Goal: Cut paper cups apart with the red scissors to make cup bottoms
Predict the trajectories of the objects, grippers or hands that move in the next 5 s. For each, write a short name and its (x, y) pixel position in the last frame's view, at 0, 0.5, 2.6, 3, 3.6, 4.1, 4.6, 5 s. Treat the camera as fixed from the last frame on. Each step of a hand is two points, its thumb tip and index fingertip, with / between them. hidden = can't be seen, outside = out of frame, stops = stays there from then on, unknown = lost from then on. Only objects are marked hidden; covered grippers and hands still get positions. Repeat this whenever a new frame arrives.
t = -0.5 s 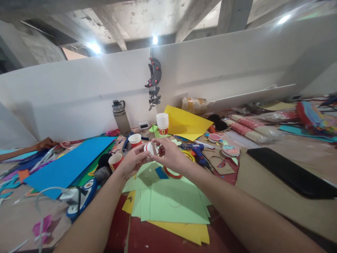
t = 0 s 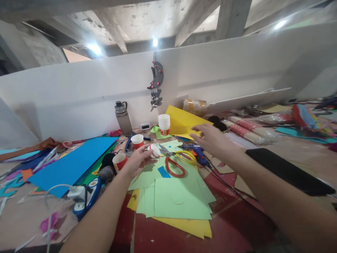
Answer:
left hand: (153, 150)/(155, 145) (154, 150)/(155, 145) (152, 150)/(151, 140) (155, 153)/(152, 141) (155, 153)/(156, 142) (155, 153)/(156, 142) (157, 155)/(155, 141) (157, 156)/(154, 139)

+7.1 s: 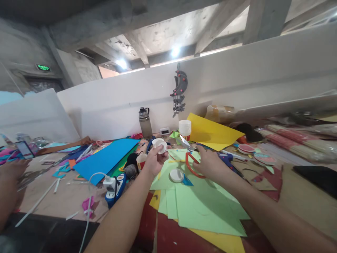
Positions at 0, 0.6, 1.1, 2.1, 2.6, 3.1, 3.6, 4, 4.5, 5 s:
white paper cup bottom with red edge: (161, 147) (176, 149) (181, 154) (184, 154) (166, 146) (163, 145) stops
red and yellow handled scissors: (192, 155) (200, 148) (204, 151) (203, 149) (197, 156) (192, 162) stops
left hand: (164, 146)/(165, 144) (180, 156)/(176, 141) (185, 158)/(186, 149) (186, 161)/(186, 146) (162, 144)/(166, 137) (161, 145)/(163, 135) (161, 146)/(163, 135) (161, 146)/(163, 135) (161, 144)/(164, 136) (160, 141)/(164, 136)
right hand: (195, 162)/(196, 150) (188, 148)/(191, 143) (187, 151)/(189, 145) (189, 149)/(190, 144) (185, 155)/(186, 158) (182, 163)/(192, 170) (181, 164)/(193, 171) (183, 164)/(193, 171) (182, 165)/(195, 172) (181, 166)/(190, 171)

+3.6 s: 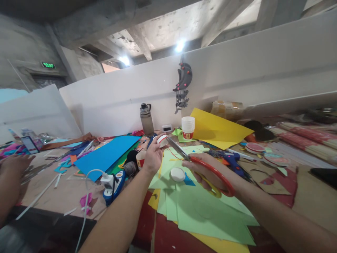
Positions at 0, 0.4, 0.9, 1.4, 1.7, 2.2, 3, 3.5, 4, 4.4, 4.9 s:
white paper cup bottom with red edge: (162, 141) (162, 141) (162, 141) (162, 140) (161, 139) (162, 138) (163, 139) (163, 139) (163, 139) (159, 138) (171, 150)
red and yellow handled scissors: (194, 163) (194, 163) (194, 163) (194, 162) (191, 165) (190, 165) (190, 165) (191, 165) (190, 165) (189, 166) (201, 149)
left hand: (161, 143)/(164, 132) (161, 143)/(164, 132) (161, 141)/(165, 132) (160, 138)/(164, 133) (159, 137)/(163, 133) (160, 138)/(163, 132) (161, 138)/(164, 131) (161, 138)/(165, 132) (162, 138)/(165, 132) (159, 137)/(161, 133) (170, 142)/(173, 146)
right hand: (182, 163)/(195, 170) (184, 163)/(195, 171) (183, 164)/(197, 172) (182, 165)/(192, 170) (181, 171)/(185, 169) (179, 168)/(187, 171) (181, 166)/(187, 172) (182, 165)/(187, 172) (182, 167)/(187, 173) (182, 167)/(181, 165) (188, 152)/(191, 139)

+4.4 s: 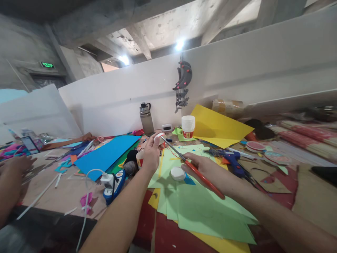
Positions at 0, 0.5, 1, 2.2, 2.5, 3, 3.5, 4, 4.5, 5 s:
white paper cup bottom with red edge: (159, 138) (170, 149) (180, 158) (159, 143) (157, 143) (159, 143) (160, 143) stops
red and yellow handled scissors: (189, 165) (201, 148) (197, 151) (194, 156) stops
left hand: (158, 136)/(161, 132) (170, 141)/(173, 146) (187, 158)/(186, 157) (163, 140)/(163, 139) (162, 140)/(161, 139) (165, 140)/(163, 140) (166, 141)/(164, 139) (166, 142)/(164, 140) (167, 143)/(166, 142) (168, 145)/(167, 143)
right hand: (182, 166)/(181, 164) (188, 151)/(191, 138) (188, 155)/(190, 141) (190, 156)/(185, 147) (193, 159)/(185, 151) (194, 158)/(187, 150) stops

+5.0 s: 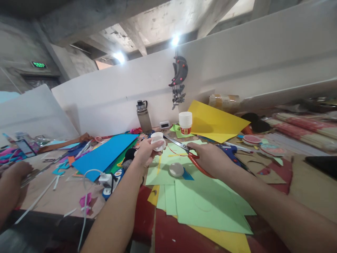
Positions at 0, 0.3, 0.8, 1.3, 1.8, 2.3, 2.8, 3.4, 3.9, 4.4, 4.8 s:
white paper cup bottom with red edge: (158, 143) (159, 144) (176, 162) (174, 150) (175, 149) (175, 147) (174, 143) (155, 134) (158, 136) stops
red and yellow handled scissors: (191, 153) (191, 152) (191, 149) (195, 144) (194, 145) (196, 147) (195, 146) (190, 157) stops
left hand: (165, 142)/(164, 140) (163, 139)/(163, 139) (183, 153)/(181, 157) (176, 147)/(176, 143) (176, 144)/(174, 140) (179, 146)/(174, 143) (175, 143)/(174, 140) (155, 134)/(156, 129) (159, 135)/(160, 131) stops
right hand: (193, 153)/(187, 146) (189, 150)/(185, 142) (183, 152)/(182, 138) (188, 147)/(189, 135) (185, 147)/(187, 137) (183, 149)/(187, 140) (186, 151)/(184, 136) (181, 159)/(186, 163) (180, 163)/(187, 165) stops

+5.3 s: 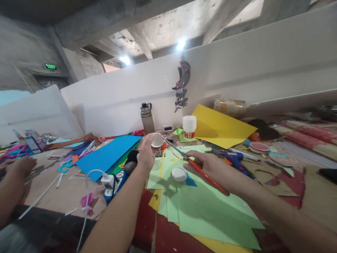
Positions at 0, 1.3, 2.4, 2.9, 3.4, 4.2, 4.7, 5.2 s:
white paper cup bottom with red edge: (157, 141) (161, 145) (160, 147) (173, 145) (166, 140) (181, 149) (185, 148) (182, 150)
red and yellow handled scissors: (191, 162) (193, 157) (194, 158) (199, 149) (196, 152) (197, 153) (201, 150) (199, 150)
left hand: (154, 134)/(158, 134) (161, 136)/(165, 141) (161, 136)/(163, 144) (173, 142)/(177, 138) (167, 138)/(169, 134) (176, 145)/(182, 142) (179, 146)/(184, 145) (178, 148)/(181, 145)
right hand: (184, 165)/(183, 160) (196, 159)/(190, 150) (195, 159)/(190, 151) (189, 150)/(188, 142) (193, 153)/(190, 145) (185, 155)/(185, 147) (189, 151)/(192, 140) (188, 152)/(191, 143)

